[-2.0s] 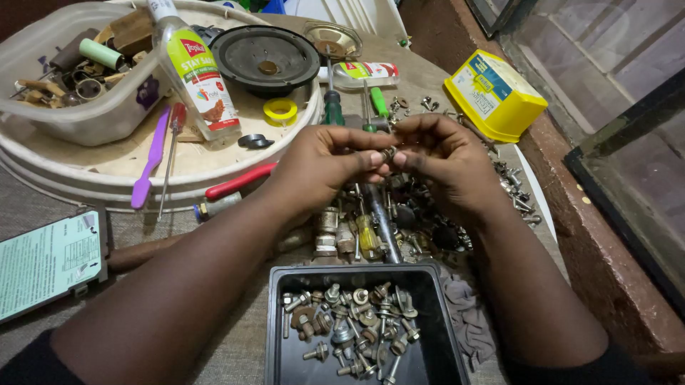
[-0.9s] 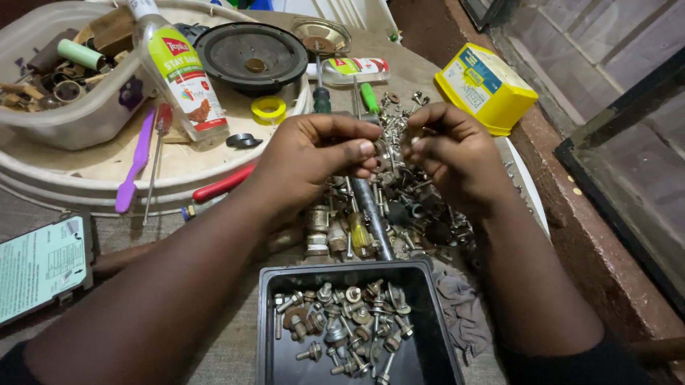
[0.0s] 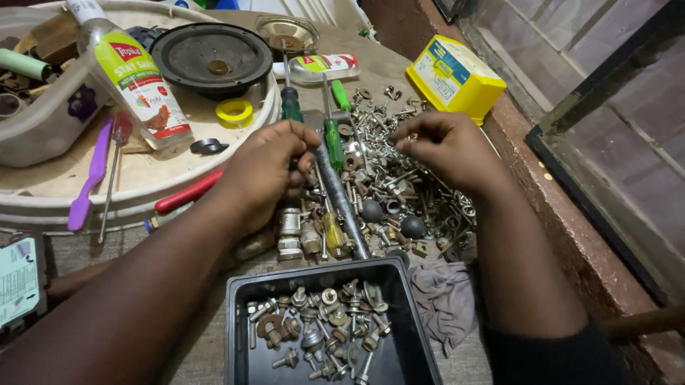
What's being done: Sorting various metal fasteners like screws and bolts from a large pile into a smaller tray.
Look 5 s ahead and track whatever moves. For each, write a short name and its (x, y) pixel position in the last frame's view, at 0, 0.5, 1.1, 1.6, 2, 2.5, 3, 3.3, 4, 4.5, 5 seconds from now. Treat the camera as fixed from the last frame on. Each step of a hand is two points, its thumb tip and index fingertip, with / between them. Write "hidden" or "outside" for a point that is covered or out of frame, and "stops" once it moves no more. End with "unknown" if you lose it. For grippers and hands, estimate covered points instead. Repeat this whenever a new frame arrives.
small steel bolt: hidden hidden hidden hidden hidden hidden hidden hidden hidden (348, 152) (323, 118)
left hand: (305, 145)/(319, 142) (319, 159)/(330, 164) (314, 162)/(330, 159) (332, 184)/(332, 180) (333, 179)/(330, 179) (327, 168)/(323, 168) (316, 150)/(307, 152) (315, 154)/(305, 156) (311, 151)/(313, 148) (337, 150)/(348, 154) (317, 119)/(324, 111)
right hand: (398, 152)/(392, 135) (389, 189)/(379, 180) (404, 117)/(405, 117) (497, 77)/(455, 97) (444, 107)/(442, 102) (480, 79)/(433, 106) (465, 85)/(435, 104) (430, 105)/(429, 111) (368, 99)/(364, 88) (352, 156)/(342, 146) (369, 139)/(361, 126)

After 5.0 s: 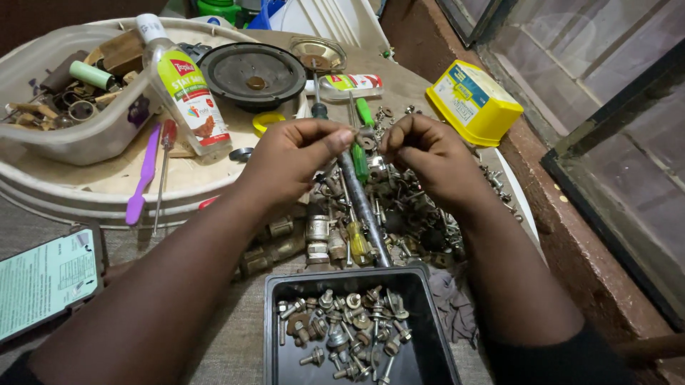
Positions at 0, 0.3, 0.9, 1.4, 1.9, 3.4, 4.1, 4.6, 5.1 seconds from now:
small steel bolt: (356, 134) (361, 131) (370, 132) (368, 132) (366, 132) (374, 135) (365, 133) (368, 142) (369, 143)
small steel nut: hidden (380, 167) (379, 139) (377, 134) (375, 133) (384, 139) (372, 136) (373, 142) (372, 144)
left hand: (351, 135)/(357, 128) (356, 137)/(358, 128) (369, 132)/(370, 119) (365, 131)/(367, 117) (363, 131)/(365, 118) (366, 135)/(369, 121) (365, 132)/(367, 121) (362, 138)/(351, 166) (363, 127)/(362, 177)
right hand: (394, 155)/(388, 142) (384, 130)/(374, 129) (387, 135)/(374, 111) (388, 134)/(388, 124) (378, 143)/(379, 120) (411, 120)/(380, 157) (372, 146)/(372, 137) (364, 153)/(367, 136) (368, 145)/(365, 137)

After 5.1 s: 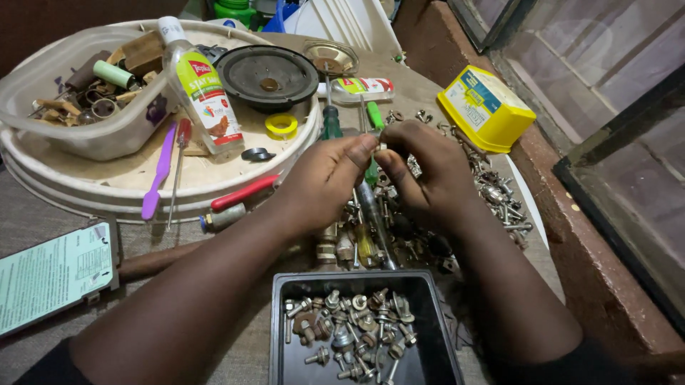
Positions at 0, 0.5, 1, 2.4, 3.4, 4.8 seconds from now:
left hand: (374, 130)/(372, 179) (367, 134)/(361, 181) (368, 153)/(359, 159) (376, 161)/(352, 171) (352, 148)/(344, 156) (352, 190)/(357, 177)
right hand: (379, 147)/(376, 140) (384, 142)/(375, 159) (378, 147)/(372, 180) (374, 154)/(372, 182) (405, 155)/(394, 144) (355, 211)/(371, 208)

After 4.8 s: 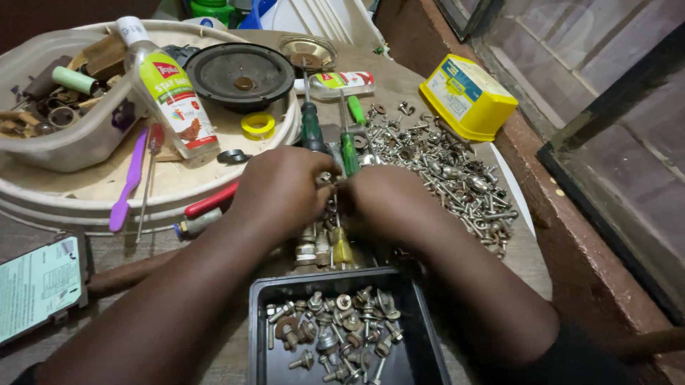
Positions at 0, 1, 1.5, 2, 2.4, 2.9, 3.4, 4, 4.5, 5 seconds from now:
small steel washer: hidden hidden hidden (399, 157) (358, 143) (358, 149) stops
left hand: (330, 188)/(335, 174) (351, 204)/(349, 195) (330, 150)/(332, 160) (332, 155)/(334, 159) (337, 147)/(334, 165) (338, 150)/(341, 166) (334, 147)/(337, 168) (336, 151)/(336, 163) stops
right hand: (336, 209)/(353, 205) (424, 125)/(425, 124) (384, 130)/(376, 117) (403, 162)/(395, 160) (365, 141)/(356, 132) (365, 142)/(367, 143) (351, 158)/(350, 138) (359, 145)/(350, 123) (376, 130)/(368, 165) (355, 162)/(351, 154)

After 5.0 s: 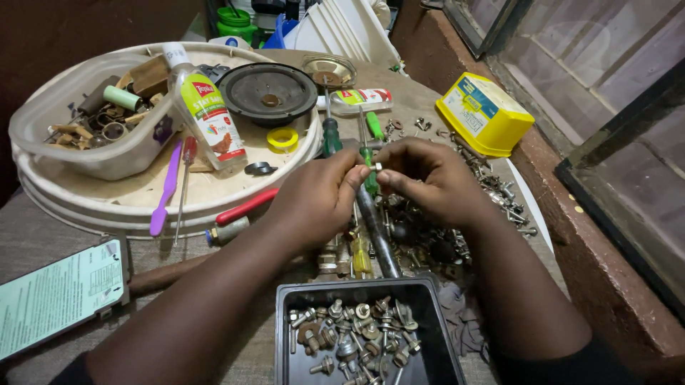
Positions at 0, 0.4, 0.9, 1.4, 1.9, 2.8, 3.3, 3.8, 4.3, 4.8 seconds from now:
shiny steel nut: hidden hidden hidden hidden (406, 198) (384, 165) (387, 168) stops
left hand: (361, 166)/(362, 176) (366, 167)/(365, 179) (367, 186)/(366, 172) (370, 187)/(364, 179) (363, 181)/(364, 170) (372, 164)/(376, 160) (374, 170)/(377, 164) (371, 177)/(371, 163) (371, 177)/(374, 164) (370, 169)/(371, 158)
right hand: (378, 176)/(374, 168) (407, 144)/(396, 185) (406, 139)/(401, 180) (406, 160)/(404, 147) (411, 201)/(412, 195) (393, 166)/(388, 162) (395, 169)/(388, 160) (430, 137)/(400, 167) (391, 179)/(385, 161) (387, 190)/(387, 161)

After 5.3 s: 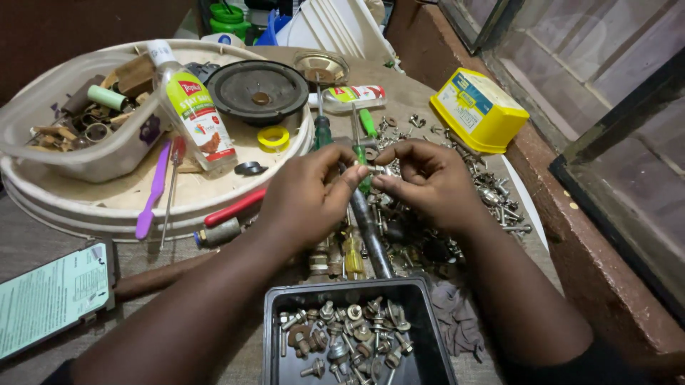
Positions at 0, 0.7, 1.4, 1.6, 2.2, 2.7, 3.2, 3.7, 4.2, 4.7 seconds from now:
small steel bolt: (374, 169) (357, 165) (357, 165) (353, 167) (355, 163) (353, 159) (376, 166) (373, 176) (366, 174) (374, 156)
shiny steel nut: (382, 170) (366, 164) (370, 166) (371, 167) (373, 168) hidden hidden hidden hidden hidden
left hand: (361, 173)/(360, 167) (351, 147)/(335, 178) (352, 149)/(344, 192) (356, 155)/(336, 191) (347, 153)/(349, 194) (336, 150)/(357, 181) (370, 167)/(371, 182) (374, 188)/(373, 189) (372, 182)/(367, 180) (334, 175)/(364, 157)
right hand: (376, 187)/(378, 166) (380, 173)/(370, 166) (377, 169)/(362, 153) (373, 168)/(358, 157) (373, 180)/(372, 162) (344, 193)/(352, 177) (383, 179)/(374, 155) (384, 165)/(379, 156) (380, 172)/(369, 155) (382, 160)/(385, 148)

